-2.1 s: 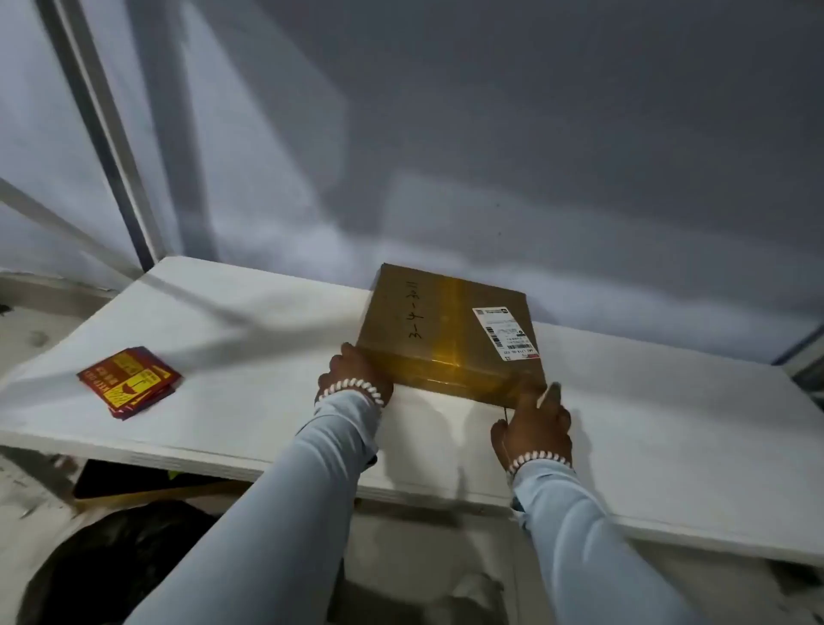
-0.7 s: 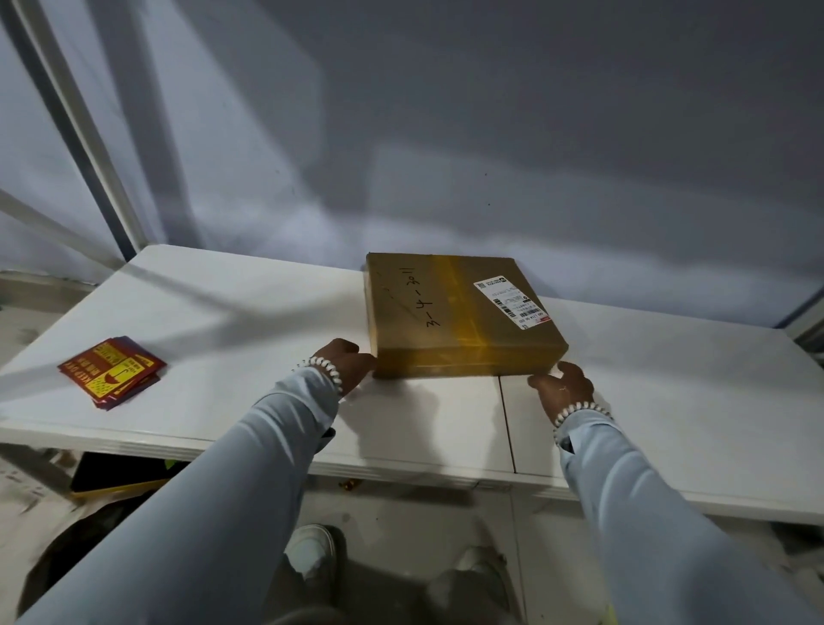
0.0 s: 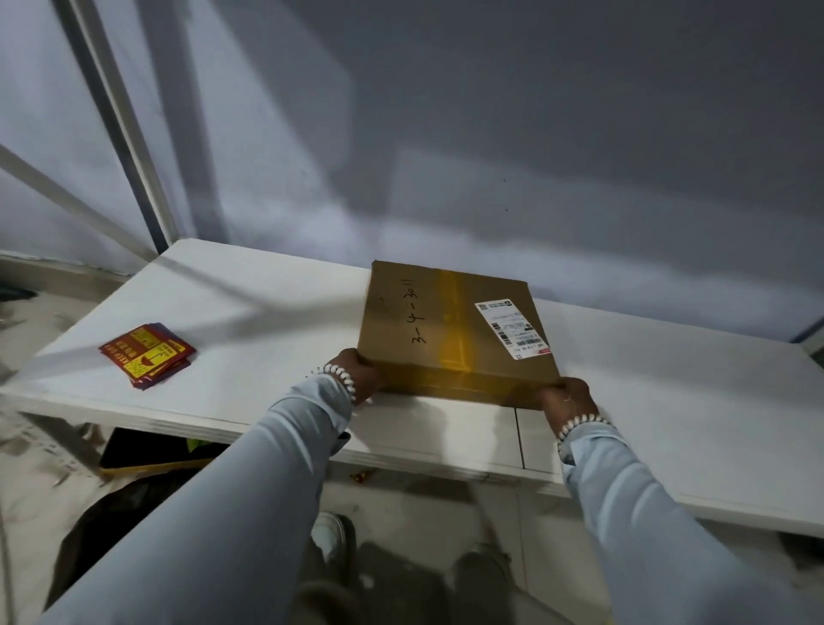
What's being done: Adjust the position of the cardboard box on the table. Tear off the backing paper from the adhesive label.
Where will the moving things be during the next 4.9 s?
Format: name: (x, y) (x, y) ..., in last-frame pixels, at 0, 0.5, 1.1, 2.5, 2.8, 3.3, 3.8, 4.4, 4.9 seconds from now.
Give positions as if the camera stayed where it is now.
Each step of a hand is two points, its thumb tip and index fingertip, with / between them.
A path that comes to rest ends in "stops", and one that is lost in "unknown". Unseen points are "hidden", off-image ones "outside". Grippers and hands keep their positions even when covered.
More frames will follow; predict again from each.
brown cardboard box with yellow tape: (455, 332) (424, 376) (435, 323) stops
red and yellow KEEP DRY label: (143, 350) (143, 350) (138, 342) (307, 297) (435, 335) (460, 358) (444, 369) (428, 363) (444, 360)
left hand: (394, 373)/(382, 372) (340, 380)/(329, 405) (183, 361)/(163, 351) (285, 278)/(281, 285) (435, 321)/(428, 333) (440, 342)/(455, 357) (448, 343)/(439, 332) (417, 340)/(415, 348) (462, 357)/(429, 327)
right hand: (534, 393)/(541, 390) (522, 420)/(544, 431) (501, 397)/(519, 367) (471, 382)/(477, 360) (456, 351)/(458, 339) (457, 364)/(460, 357) (467, 360)/(464, 360) (457, 371)/(447, 373) (472, 352)/(464, 347)

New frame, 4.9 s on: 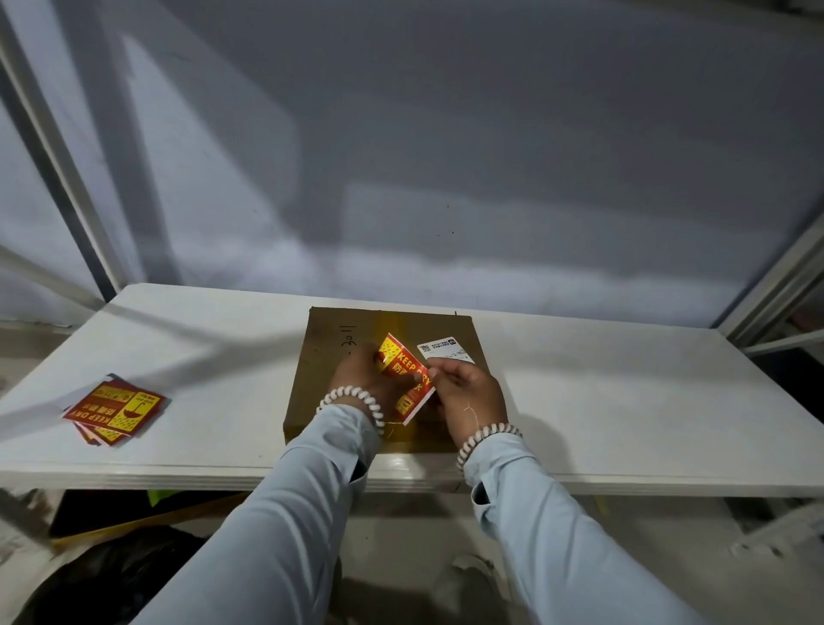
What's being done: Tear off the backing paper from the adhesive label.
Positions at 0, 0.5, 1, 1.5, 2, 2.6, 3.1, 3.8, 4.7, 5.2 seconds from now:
red and yellow KEEP DRY label: (406, 378) (415, 391) (416, 399) (412, 406) stops
left hand: (422, 373)/(389, 348) (411, 372)/(414, 371) (417, 362)/(416, 381) (417, 370)/(414, 384) (417, 371)/(413, 381) (422, 375)/(420, 386) (420, 376)/(419, 388) (416, 370)/(418, 380) stops
right hand: (430, 368)/(423, 364) (427, 373)/(425, 365) (429, 362)/(425, 368) (420, 372)/(418, 377) (425, 374)/(421, 379) (437, 371)/(430, 380) (425, 385)/(426, 391) (431, 373)/(426, 385) (429, 378)/(424, 386) (430, 381)/(425, 392)

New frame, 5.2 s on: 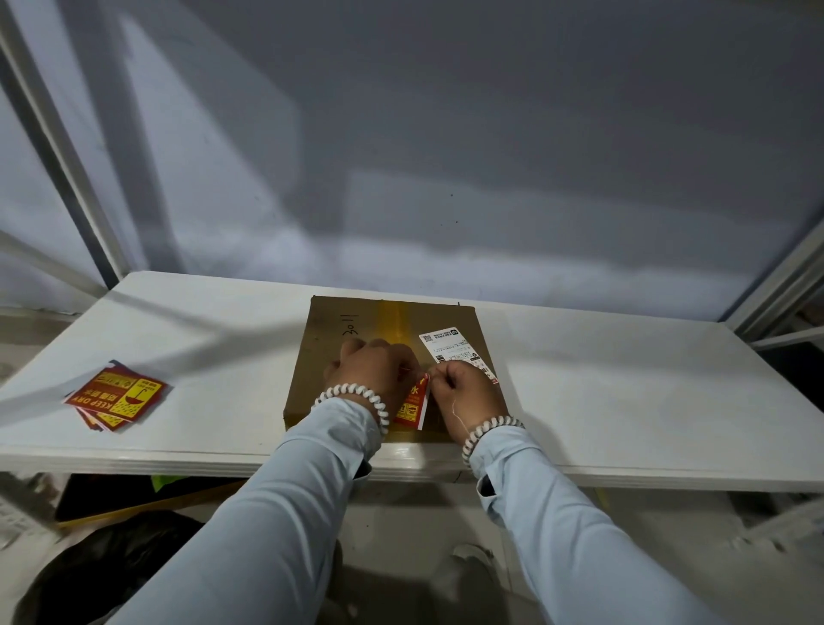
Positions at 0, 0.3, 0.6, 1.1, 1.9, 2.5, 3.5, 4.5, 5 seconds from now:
red and yellow KEEP DRY label: (413, 402) (411, 401) (417, 387) (416, 391) (414, 403) (409, 418) (404, 434) (402, 412) (416, 362)
left hand: (420, 366)/(416, 372) (418, 366)/(413, 374) (412, 357)/(403, 358) (411, 361)/(414, 366) (421, 364)/(418, 371) (422, 365)/(421, 382) (408, 372)/(402, 394) (415, 371)/(434, 380) unknown
right hand: (431, 371)/(426, 381) (428, 373)/(420, 381) (433, 363)/(430, 368) (431, 366)/(431, 366) (425, 368)/(434, 369) (421, 380)/(427, 383) (412, 387)/(414, 385) (424, 368)/(429, 368) (434, 365)/(445, 360)

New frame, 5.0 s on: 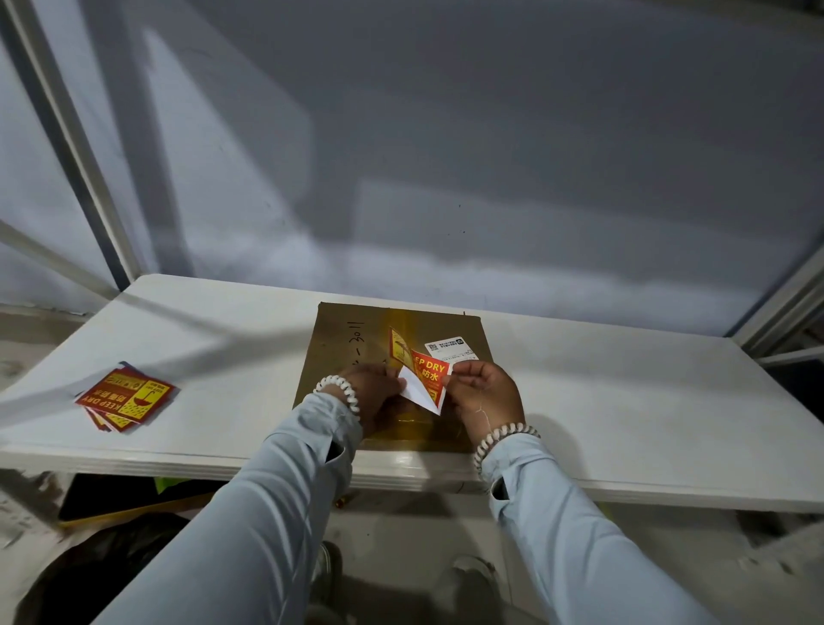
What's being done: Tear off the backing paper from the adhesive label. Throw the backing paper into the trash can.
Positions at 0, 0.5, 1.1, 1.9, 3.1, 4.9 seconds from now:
red and yellow KEEP DRY label: (422, 371) (431, 378) (450, 385) (460, 389) (372, 397) (186, 471)
white backing paper: hidden (396, 386) (386, 380) (340, 364) (211, 447) outside
right hand: (440, 375)/(451, 370) (456, 377)/(466, 372) (477, 383)/(484, 377) (493, 388)/(498, 384) (403, 386)/(409, 378) (232, 452)/(234, 438)

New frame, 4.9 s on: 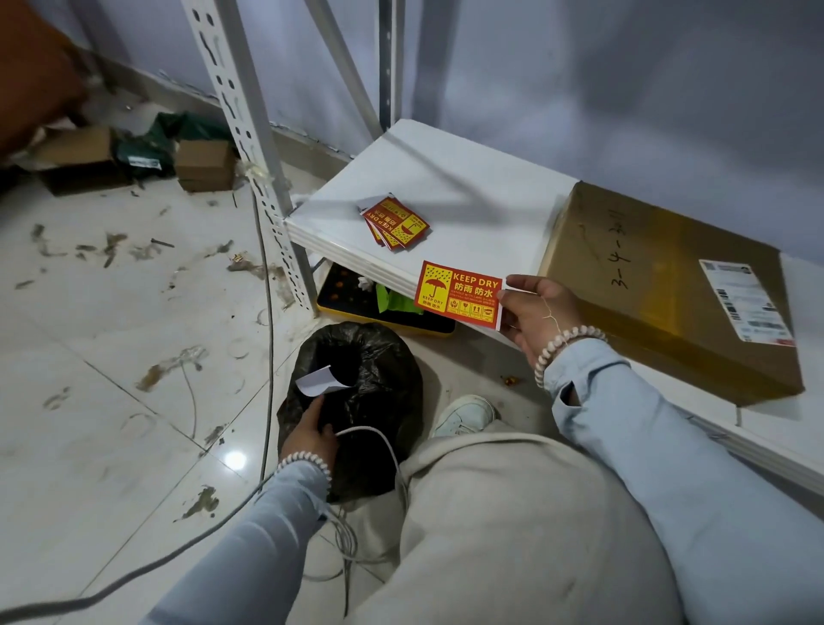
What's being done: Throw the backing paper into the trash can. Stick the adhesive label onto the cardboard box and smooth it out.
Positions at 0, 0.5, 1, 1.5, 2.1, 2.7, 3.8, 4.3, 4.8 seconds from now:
brown cardboard box with yellow tape: (669, 286) (669, 286) (669, 286) (669, 286) (669, 286) (669, 286) (694, 272) (788, 242) (768, 268)
red and yellow KEEP DRY label: (460, 295) (463, 303) (486, 305) (441, 304) (432, 302) (624, 295) (797, 314) outside outside
white backing paper: (321, 383) (322, 385) (330, 375) (335, 361) hidden hidden hidden hidden hidden
right hand: (499, 294)/(506, 282) (501, 301)/(507, 289) (530, 301)/(533, 291) (478, 295)/(484, 284) (468, 292)/(474, 282) (673, 292)/(681, 285) outside outside outside

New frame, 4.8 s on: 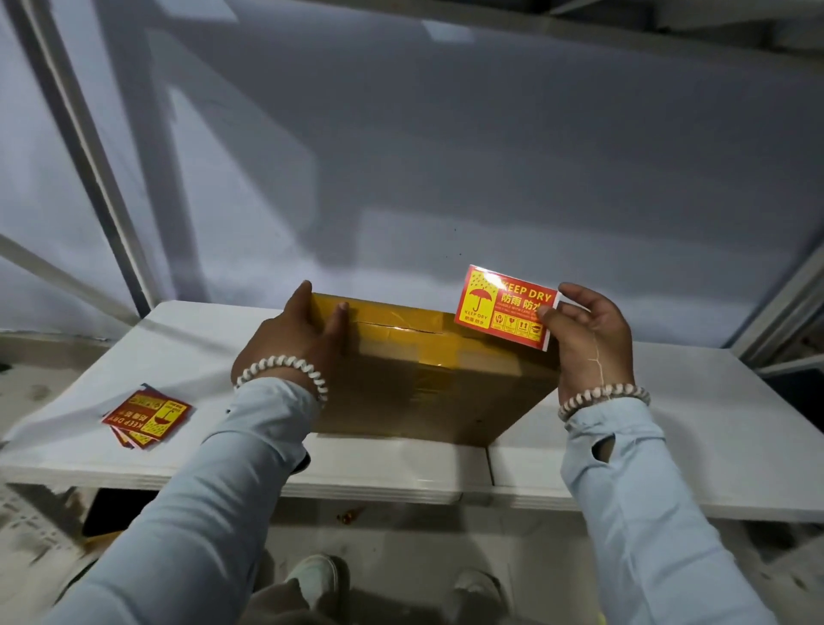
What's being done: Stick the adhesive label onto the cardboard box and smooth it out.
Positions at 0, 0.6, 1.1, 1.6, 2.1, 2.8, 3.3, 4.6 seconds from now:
red and yellow KEEP DRY label: (507, 308) (469, 318) (426, 322) (425, 328) (427, 326) (430, 321) (425, 325) (425, 328)
left hand: (342, 298)/(308, 279) (375, 328)/(384, 306) (362, 293)/(381, 296) (379, 301)/(378, 311) (385, 298)/(379, 306) (392, 295)/(382, 309) (390, 303)/(383, 321) (404, 319)/(381, 319)
right hand: (546, 299)/(563, 283) (506, 304)/(524, 284) (453, 305)/(470, 286) (449, 313)/(469, 291) (456, 315)/(470, 293) (463, 309)/(476, 286) (453, 313)/(471, 293) (437, 330)/(465, 289)

